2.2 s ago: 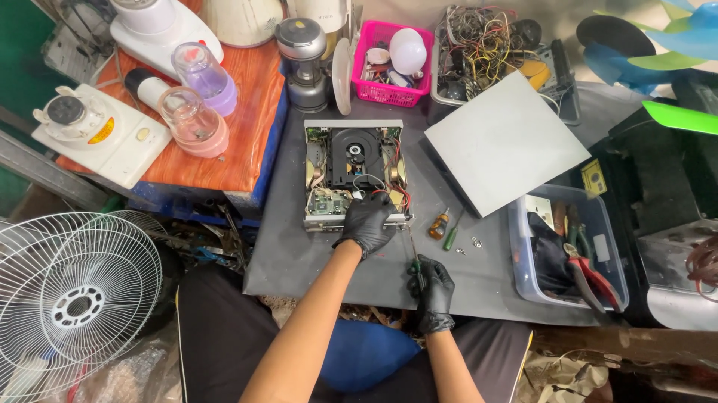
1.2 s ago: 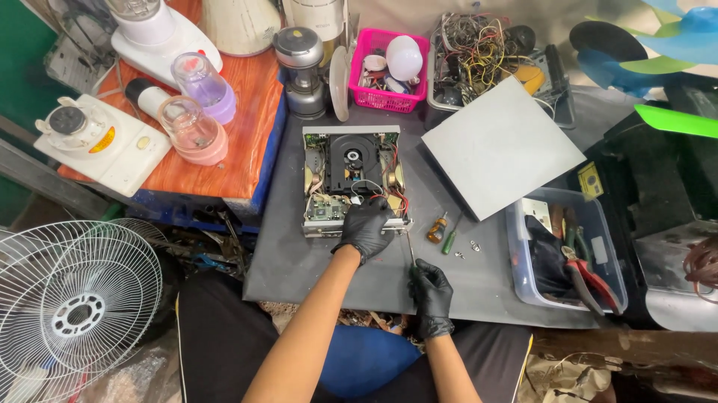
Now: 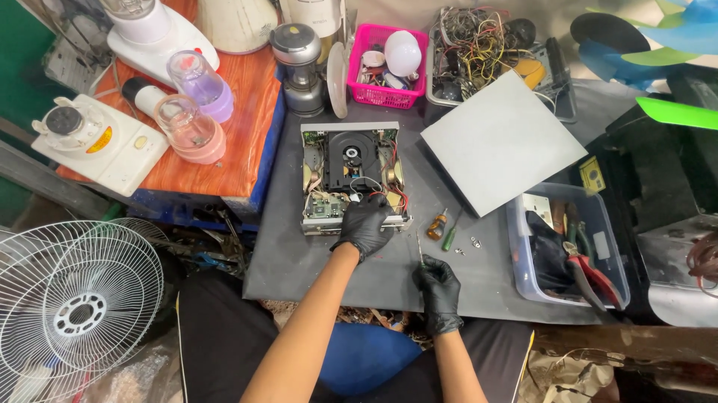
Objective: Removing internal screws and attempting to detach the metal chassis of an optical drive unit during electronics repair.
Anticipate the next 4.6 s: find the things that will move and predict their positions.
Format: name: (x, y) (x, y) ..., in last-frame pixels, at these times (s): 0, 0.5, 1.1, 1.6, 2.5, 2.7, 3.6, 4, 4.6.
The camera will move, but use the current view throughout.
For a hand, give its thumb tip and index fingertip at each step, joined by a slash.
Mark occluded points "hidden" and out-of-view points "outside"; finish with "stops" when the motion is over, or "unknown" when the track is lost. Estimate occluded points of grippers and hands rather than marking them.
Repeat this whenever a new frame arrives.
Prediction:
long green-handled screwdriver: (422, 262) (424, 240) (417, 230) (417, 230) (421, 238) (421, 238) (421, 238) (418, 236) (432, 249)
left hand: (390, 232)/(388, 220) (390, 233)/(388, 219) (392, 232)/(389, 218) (393, 232)/(390, 218) (393, 236)/(390, 219) (392, 235)/(390, 219) (385, 234)/(389, 219) (384, 233)/(391, 214) (373, 231)/(379, 211)
right hand: (417, 270)/(425, 262) (424, 246)/(427, 238) (412, 242)/(412, 232) (407, 235)/(409, 230) (452, 249)/(457, 242) (463, 255)/(467, 248) (463, 250)/(464, 242) (418, 244)/(419, 233) (434, 257)/(431, 248)

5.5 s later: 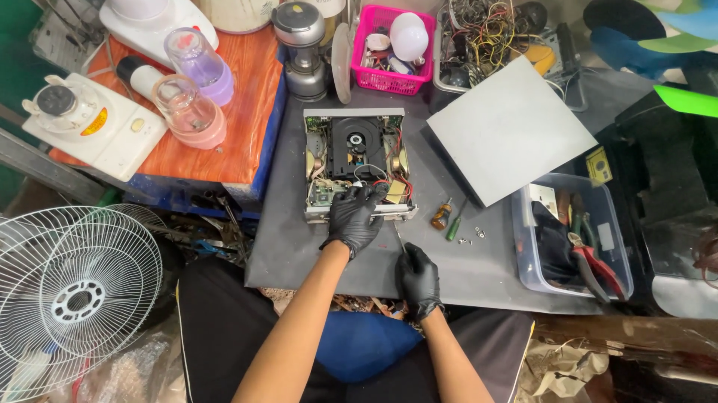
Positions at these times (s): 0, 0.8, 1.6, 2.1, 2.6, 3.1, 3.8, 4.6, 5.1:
left hand: (379, 219)/(384, 196) (378, 222)/(385, 204) (377, 221)/(386, 204) (379, 222)/(386, 204) (380, 222)/(385, 206) (381, 220)/(384, 206) (387, 220)/(387, 205) (385, 217)/(386, 205) (396, 216)/(383, 198)

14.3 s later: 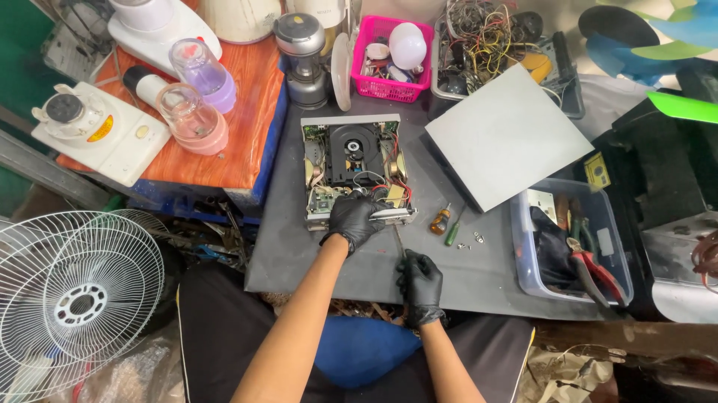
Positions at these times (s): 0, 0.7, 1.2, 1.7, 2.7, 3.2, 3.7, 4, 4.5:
long green-handled screwdriver: (404, 256) (405, 257) (404, 256) (404, 257) (404, 257) (403, 257) (403, 257) (422, 256) (429, 225)
right hand: (408, 255)/(406, 253) (408, 257)/(411, 251) (408, 254)/(410, 252) (406, 254)/(414, 248) (406, 260)/(410, 252) (405, 258)/(409, 252) (400, 261)/(407, 251) (419, 260)/(425, 249) (425, 227)/(429, 217)

